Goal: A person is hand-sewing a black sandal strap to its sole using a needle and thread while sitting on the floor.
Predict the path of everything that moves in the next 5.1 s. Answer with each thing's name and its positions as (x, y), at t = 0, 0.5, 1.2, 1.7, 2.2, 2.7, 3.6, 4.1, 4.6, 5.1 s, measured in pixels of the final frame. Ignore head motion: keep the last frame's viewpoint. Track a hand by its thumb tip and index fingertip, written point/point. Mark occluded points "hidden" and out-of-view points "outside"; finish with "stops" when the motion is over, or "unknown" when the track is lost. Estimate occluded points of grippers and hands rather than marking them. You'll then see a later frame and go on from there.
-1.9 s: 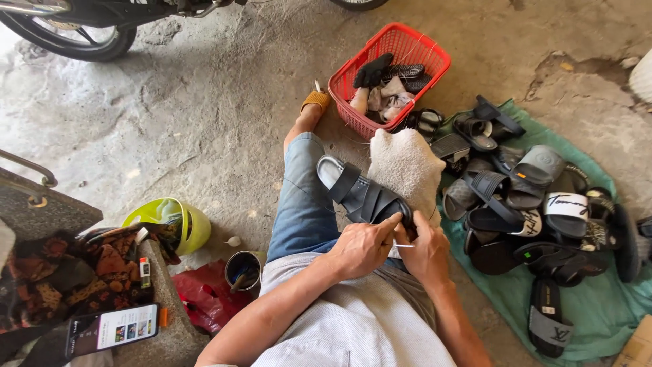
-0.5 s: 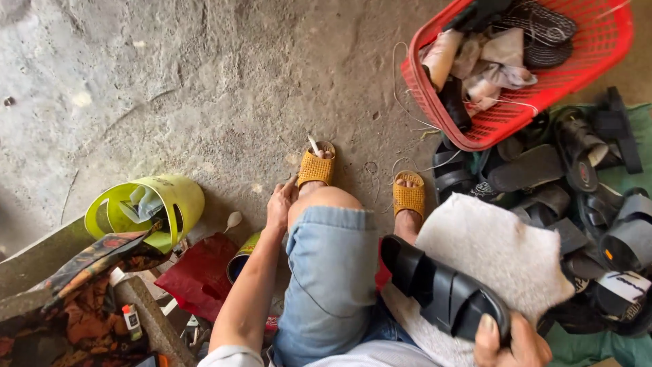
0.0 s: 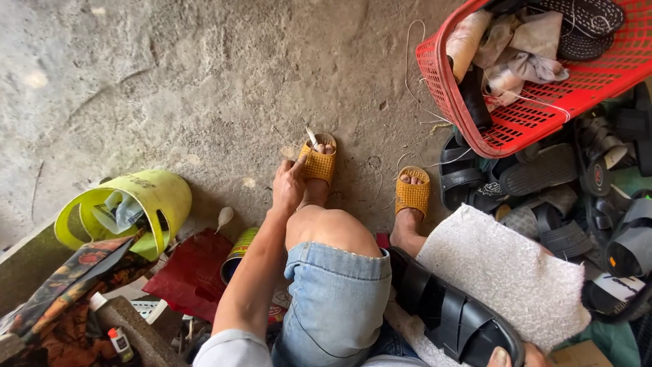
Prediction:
black strap sandal: (445, 312) (450, 324) (467, 318) (455, 303) (460, 306) (460, 321) (436, 305) (434, 344) stops
metal sewing awl needle: hidden hidden (394, 278) (510, 366) (507, 359) (470, 353) (463, 322) (383, 312) (421, 333) (442, 356)
dark sewing thread: hidden hidden (399, 263) (399, 263) (399, 263) (399, 263) (399, 263) (426, 302) (444, 250) (413, 300)
left hand: (298, 170)/(304, 156) (298, 168)/(302, 152) (338, 325)/(371, 301) outside outside outside/(462, 360) (431, 332)/(472, 328) (371, 316)/(385, 313) (408, 338)/(414, 335) (440, 365)/(429, 356)

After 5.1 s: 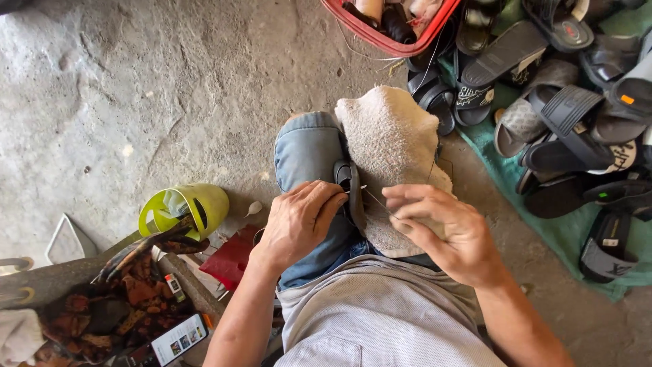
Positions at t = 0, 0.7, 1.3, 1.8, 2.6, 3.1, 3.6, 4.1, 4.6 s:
black strap sandal: (350, 194) (336, 203) (342, 200) (359, 193) (365, 173) (363, 174) (368, 178) (370, 179) (365, 182)
metal sewing awl needle: (347, 191) (299, 209) (313, 215) (336, 222) (364, 211) (363, 212) (363, 212) (362, 213) (379, 231)
dark sewing thread: (376, 200) (359, 199) (387, 223) (353, 190) (376, 183) (378, 185) (254, 187) (373, 180) (459, 163)
left hand: (342, 194)/(342, 197) (315, 211)/(288, 219) (302, 214)/(299, 232) (332, 210)/(335, 202) (366, 209)/(367, 199) (363, 221)/(370, 225) (91, 219)/(91, 230) (348, 191)/(347, 178) (370, 208)/(384, 188)
right hand: (398, 224)/(392, 222) (367, 208)/(354, 189) (413, 237)/(397, 241) (355, 214)/(369, 173) (380, 197)/(388, 192) (393, 190)/(399, 195) (393, 196)/(397, 198) (385, 198)/(393, 192) (526, 131)/(522, 156)

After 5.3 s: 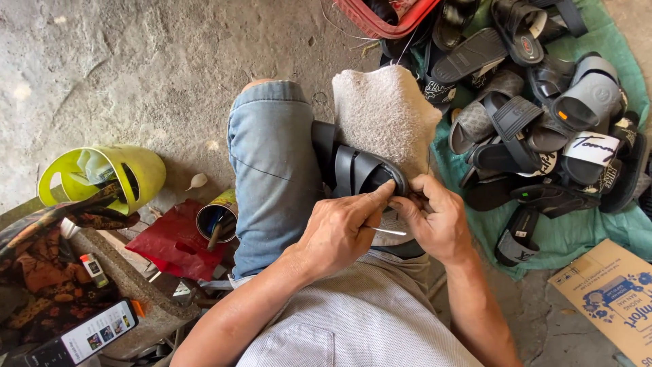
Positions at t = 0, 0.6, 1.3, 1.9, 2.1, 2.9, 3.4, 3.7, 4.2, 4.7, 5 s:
metal sewing awl needle: (388, 231) (385, 171) (393, 175) (397, 175) (386, 174) (345, 171) (365, 169) (362, 170) (368, 171) (369, 171) (360, 150)
dark sewing thread: (427, 168) (347, 162) (347, 162) (347, 162) (347, 162) (406, 166) (373, 168) (395, 171) (388, 169) (381, 166) (376, 157)
left hand: (375, 207)/(396, 182) (356, 205)/(377, 174) (360, 203)/(387, 179) (367, 197)/(397, 175) (368, 195)/(403, 171) (319, 183)/(349, 167) (359, 171)/(364, 168) (355, 171)/(362, 169) (359, 174)/(364, 170) (360, 174)/(364, 170) (352, 151)/(355, 152)
right hand: (390, 199)/(403, 200) (407, 176)/(405, 187) (404, 176)/(402, 186) (388, 188)/(399, 204) (388, 187)/(398, 198) (467, 155)/(485, 142) (392, 170)/(384, 161) (418, 181)/(413, 176) (395, 189)/(391, 186) (405, 182)/(395, 164) (390, 172)/(384, 142)

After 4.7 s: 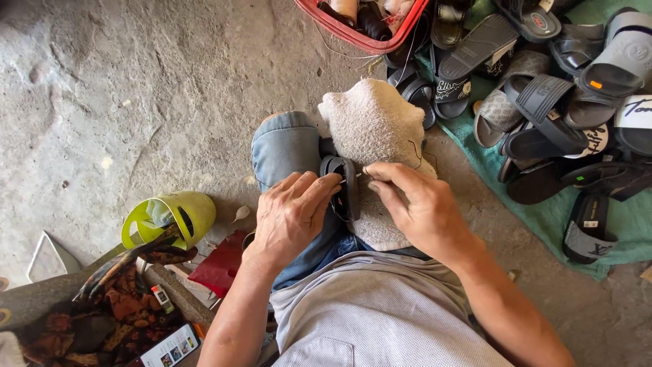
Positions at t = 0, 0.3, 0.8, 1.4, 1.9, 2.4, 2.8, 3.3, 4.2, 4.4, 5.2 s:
black strap sandal: (343, 188) (336, 181) (328, 190) (328, 193) (349, 183) (361, 175) (357, 172) (357, 176) (351, 180) (352, 178) (361, 174)
metal sewing awl needle: (342, 181) (332, 164) (280, 195) (286, 191) (342, 192) (352, 185) (235, 203) (139, 218) (361, 206) (381, 222) (405, 220)
dark sewing thread: (360, 174) (352, 167) (337, 176) (350, 180) (331, 174) (336, 170) (342, 174) (272, 182) (438, 137) (427, 143) (410, 142)
left hand: (333, 186)/(339, 182) (323, 167)/(329, 166) (295, 194)/(267, 208) (275, 193)/(285, 214) (331, 197)/(332, 186) (328, 175)/(336, 172) (349, 205)/(357, 199) (138, 226)/(133, 231) (352, 195)/(364, 177) (365, 204)/(373, 177) (379, 200)/(390, 172)
right hand: (382, 186)/(365, 171) (366, 179)/(350, 153) (354, 178)/(338, 158) (391, 184)/(377, 197) (347, 199)/(358, 164) (370, 187)/(377, 170) (374, 184)/(379, 171) (381, 186)/(382, 174) (505, 93)/(502, 113) (538, 99)/(532, 120) (393, 192)/(418, 197)

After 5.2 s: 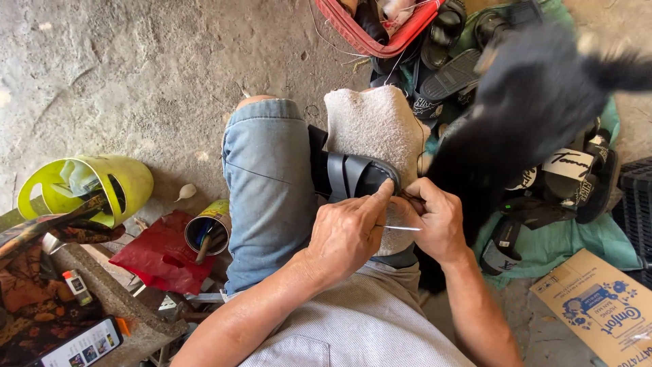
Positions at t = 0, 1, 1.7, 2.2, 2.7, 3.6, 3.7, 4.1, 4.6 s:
black strap sandal: (354, 175) (349, 166) (350, 171) (339, 183) (339, 183) (327, 198) (330, 200) (340, 187) (366, 182)
metal sewing awl needle: (402, 227) (388, 172) (383, 166) (339, 180) (339, 183) (320, 188) (325, 184) (335, 168) (358, 176)
dark sewing thread: (422, 153) (433, 138) (433, 138) (437, 140) (406, 161) stops
left hand: (378, 204)/(394, 178) (354, 200)/(380, 177) (349, 189)/(385, 165) (317, 178)/(340, 173) (314, 194)/(344, 176) (316, 186)/(325, 180) (324, 181)/(318, 185) (330, 176)/(329, 175) (327, 199)/(359, 175)
right hand: (386, 198)/(406, 206) (397, 175)/(397, 186) (378, 183)/(384, 185) (430, 177)/(422, 178) (370, 194)/(385, 159) (318, 228)/(331, 156) (326, 227)/(336, 156) (350, 212)/(348, 143) (375, 194)/(392, 161)

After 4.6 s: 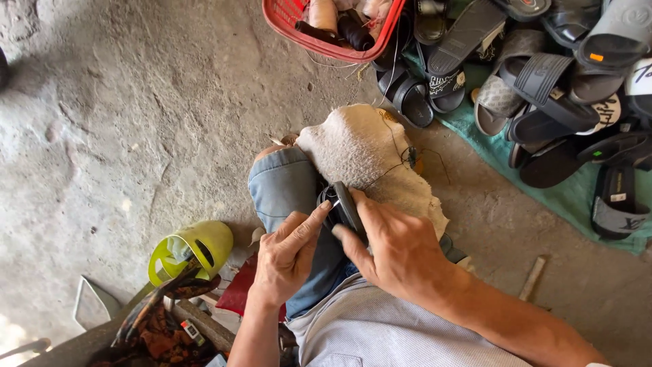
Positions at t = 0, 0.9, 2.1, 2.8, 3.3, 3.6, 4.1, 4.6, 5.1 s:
black strap sandal: (343, 209) (341, 204) (335, 236) (338, 239) (328, 242) (323, 245) (359, 217) (359, 217) (365, 208)
metal sewing awl needle: (334, 205) (334, 187) (319, 222) (296, 241) (284, 252) (268, 256) (327, 246) (316, 245) (321, 241)
dark sewing thread: (395, 166) (395, 166) (358, 218) (394, 152) (396, 154) (399, 149) (393, 177) (394, 192) (357, 200)
left hand: (314, 233)/(329, 207) (321, 210)/(340, 190) (312, 225)/(320, 220) (324, 236)/(323, 238) (278, 251)/(280, 269) (255, 256)/(272, 267) (326, 251)/(309, 259) (324, 241)/(313, 232) (319, 228)/(318, 222)
right hand: (342, 224)/(350, 187) (338, 223)/(350, 191) (409, 238)/(397, 238) (361, 210)/(321, 218) (346, 257)/(303, 231) (341, 253)/(298, 235) (384, 190)/(411, 205) (411, 194)/(422, 217) (355, 244)/(361, 208)

